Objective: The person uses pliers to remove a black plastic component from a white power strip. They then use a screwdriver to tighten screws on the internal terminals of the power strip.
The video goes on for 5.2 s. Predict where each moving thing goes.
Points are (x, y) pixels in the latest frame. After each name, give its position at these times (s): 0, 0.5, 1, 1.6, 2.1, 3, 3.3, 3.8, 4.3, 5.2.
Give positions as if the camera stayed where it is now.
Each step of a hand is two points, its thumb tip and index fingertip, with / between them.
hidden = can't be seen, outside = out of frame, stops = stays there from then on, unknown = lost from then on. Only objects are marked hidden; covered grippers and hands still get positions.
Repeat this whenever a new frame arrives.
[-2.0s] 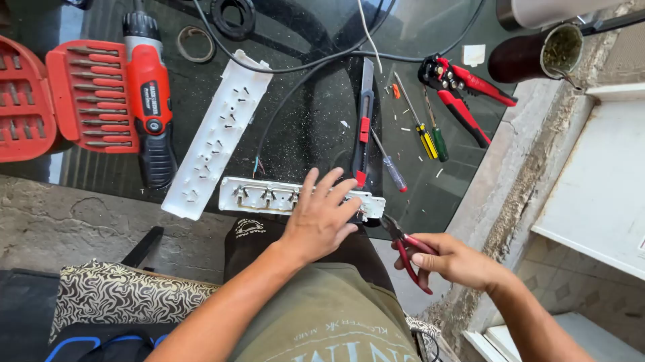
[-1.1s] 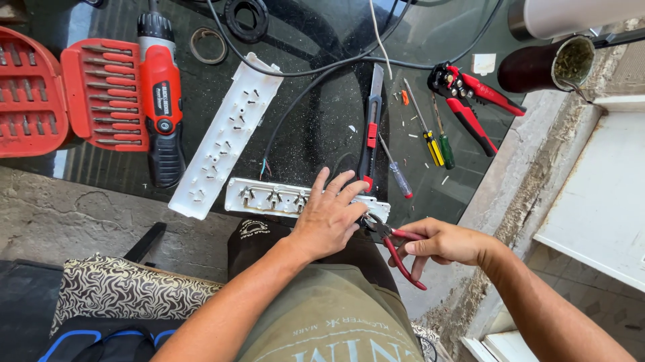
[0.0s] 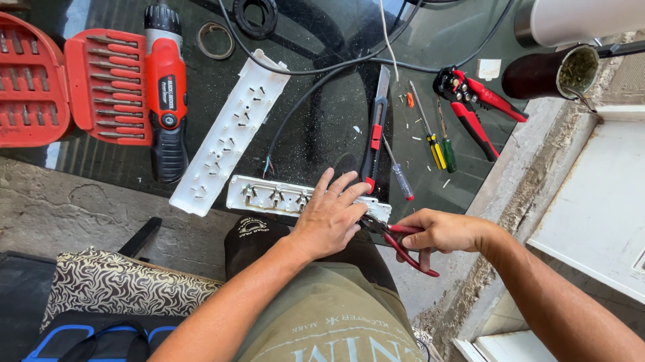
white power strip base with metal terminals: (306, 200) (307, 200) (308, 200) (308, 201) (306, 203) (307, 205) (311, 206) (316, 213) (349, 209) (351, 216)
dark red-handled cutting pliers: (397, 239) (398, 237) (401, 235) (398, 240) (389, 245) (385, 245) (385, 248) (389, 243) (404, 241) (425, 239)
left hand: (356, 228)/(360, 212) (359, 223)/(352, 220) (359, 224)/(352, 221) (355, 230)/(361, 209) (354, 231)/(359, 210) (355, 227)/(355, 211) (340, 235)/(348, 200) (344, 207)/(359, 192) (354, 227)/(359, 209) (392, 214)/(375, 211)
right hand: (406, 245)/(392, 251) (407, 242)/(396, 250) (405, 239)/(402, 248) (397, 248)/(399, 257) (388, 256)/(386, 263) (384, 258)/(394, 262) (385, 260)/(395, 264) (389, 257)/(400, 262) (403, 255)/(414, 256) (425, 252)/(441, 257)

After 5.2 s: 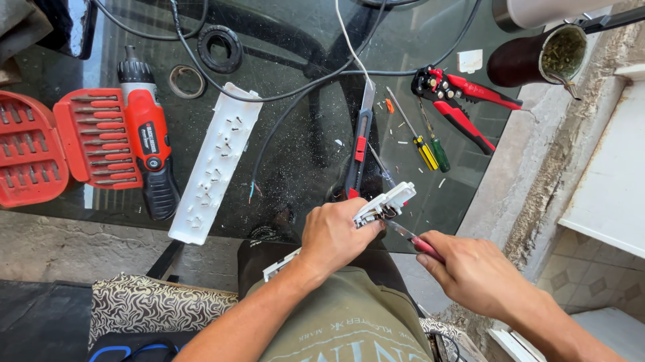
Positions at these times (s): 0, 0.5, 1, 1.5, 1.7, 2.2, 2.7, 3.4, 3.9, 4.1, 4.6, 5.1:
white power strip base with metal terminals: (341, 229) (345, 227) (338, 233) (334, 233) (334, 233) (339, 235) (352, 230) (399, 219) (444, 216) (447, 208) (455, 228) (383, 303)
dark red-handled cutting pliers: (419, 244) (423, 242) (427, 242) (426, 246) (424, 246) (428, 248) (430, 249) (430, 269) (448, 276) (446, 274) (451, 283) (432, 336)
left hand: (380, 223)/(364, 222) (383, 222)/(371, 220) (385, 233)/(366, 225) (381, 232)/(365, 226) (378, 233)/(366, 226) (384, 231)/(367, 226) (387, 225)/(373, 223) (418, 226)/(409, 216) (454, 236)/(480, 208) (449, 233)/(476, 199) (428, 274)/(484, 191) (410, 289)/(434, 282)
right hand: (420, 258)/(438, 261) (421, 256)/(442, 263) (431, 257)/(421, 242) (430, 262)/(426, 256) (430, 262)/(429, 256) (424, 261)/(448, 267) (423, 258)/(436, 279) (443, 272)/(421, 296) (461, 283)/(444, 313) (457, 276)/(442, 307) (467, 286)/(448, 325) (437, 354)/outside

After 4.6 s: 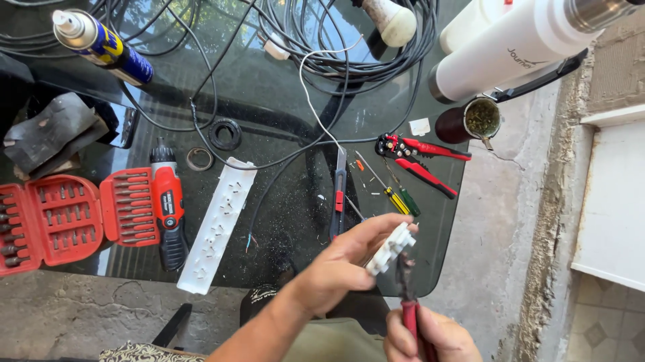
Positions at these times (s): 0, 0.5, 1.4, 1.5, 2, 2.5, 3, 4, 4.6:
white power strip base with metal terminals: (388, 251) (334, 313) (349, 338) (354, 340) outside outside outside (346, 262) (375, 261)
dark red-handled cutting pliers: (409, 308) (389, 351) outside outside outside outside outside (354, 333) (377, 332)
left hand: (368, 287)/(409, 222) (350, 297)/(376, 296) outside/(356, 323) outside/(359, 325) outside outside outside/(352, 347) (305, 340)/(328, 262) (333, 333)/(358, 262)
right hand: (421, 308)/(411, 348) outside outside outside outside outside outside (377, 338)/(386, 346) (390, 330)/(409, 344)

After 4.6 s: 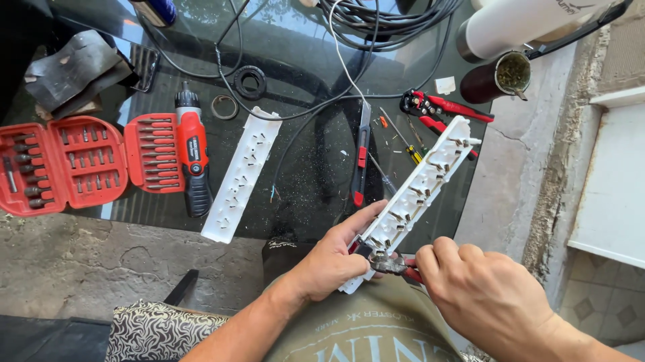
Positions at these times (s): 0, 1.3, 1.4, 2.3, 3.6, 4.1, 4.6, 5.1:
white power strip base with metal terminals: (411, 201) (418, 244) (419, 242) (412, 225) (421, 201) (429, 179) (419, 138) (466, 127)
dark red-handled cutting pliers: (411, 268) (417, 285) (417, 284) (410, 274) (417, 290) (418, 302) (411, 297) (416, 289)
left hand: (369, 268)/(392, 204) (372, 291)/(415, 241) (373, 291)/(416, 239) (376, 293)/(406, 224) (372, 293)/(388, 215) (372, 294)/(388, 209) (386, 266)/(393, 184) (390, 240)/(404, 177)
right hand: (425, 266)/(443, 278) (435, 275)/(446, 292) (413, 278)/(449, 288) (415, 264)/(434, 268) (421, 314)/(444, 315) (420, 324)/(432, 335) (423, 295)/(421, 334) (425, 279)/(432, 332)

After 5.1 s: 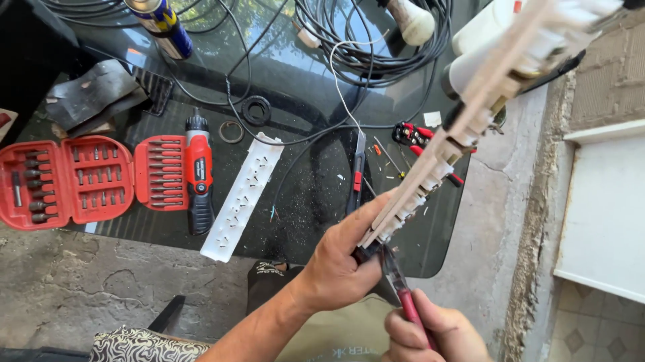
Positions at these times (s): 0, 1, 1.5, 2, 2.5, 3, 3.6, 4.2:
white power strip base with metal terminals: (445, 151) (420, 160) (433, 197) (437, 208) (448, 224) (450, 231) (448, 222) (445, 149)
dark red-handled cutting pliers: (406, 299) (448, 281) (440, 270) (437, 275) (435, 280) (433, 288) (423, 309) (407, 302)
left hand: (382, 251)/(394, 193) (383, 273)/(411, 207) (377, 288)/(419, 237) (373, 291)/(419, 251) (378, 300)/(424, 266) (377, 300)/(427, 262) (360, 295)/(424, 247) (377, 264)/(412, 193)
right hand: (414, 289)/(421, 339) (454, 298)/(450, 313) (444, 291)/(464, 286) (448, 290)/(463, 284) (451, 296)/(460, 286) (441, 307)/(463, 295) (414, 323)/(444, 345) (419, 309)/(409, 332)

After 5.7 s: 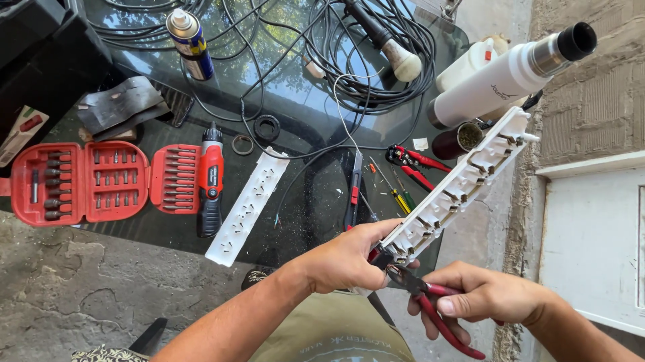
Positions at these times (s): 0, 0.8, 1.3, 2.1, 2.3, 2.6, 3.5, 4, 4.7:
white power strip base with metal terminals: (448, 196) (457, 184) (458, 190) (359, 272) (358, 264) (378, 265) (395, 220) (393, 199) (418, 223)
dark red-handled cutting pliers: (426, 297) (420, 301) (426, 306) (443, 287) (477, 275) (469, 269) (438, 257) (424, 261) (439, 271)
left hand: (383, 280)/(424, 237) (398, 278)/(429, 229) (387, 289)/(424, 251) (425, 267)/(422, 203) (386, 268)/(414, 244) (382, 284)/(427, 229) (405, 241)/(425, 185) (406, 220)/(401, 163) (435, 208)/(407, 254)
right hand: (439, 308)/(414, 317) (423, 309)/(412, 321) (421, 335)/(440, 330) (426, 315)/(433, 310) (461, 300)/(484, 302) (465, 290)/(484, 289) (424, 280)/(429, 280) (422, 296)/(409, 286) (442, 285)/(454, 281)

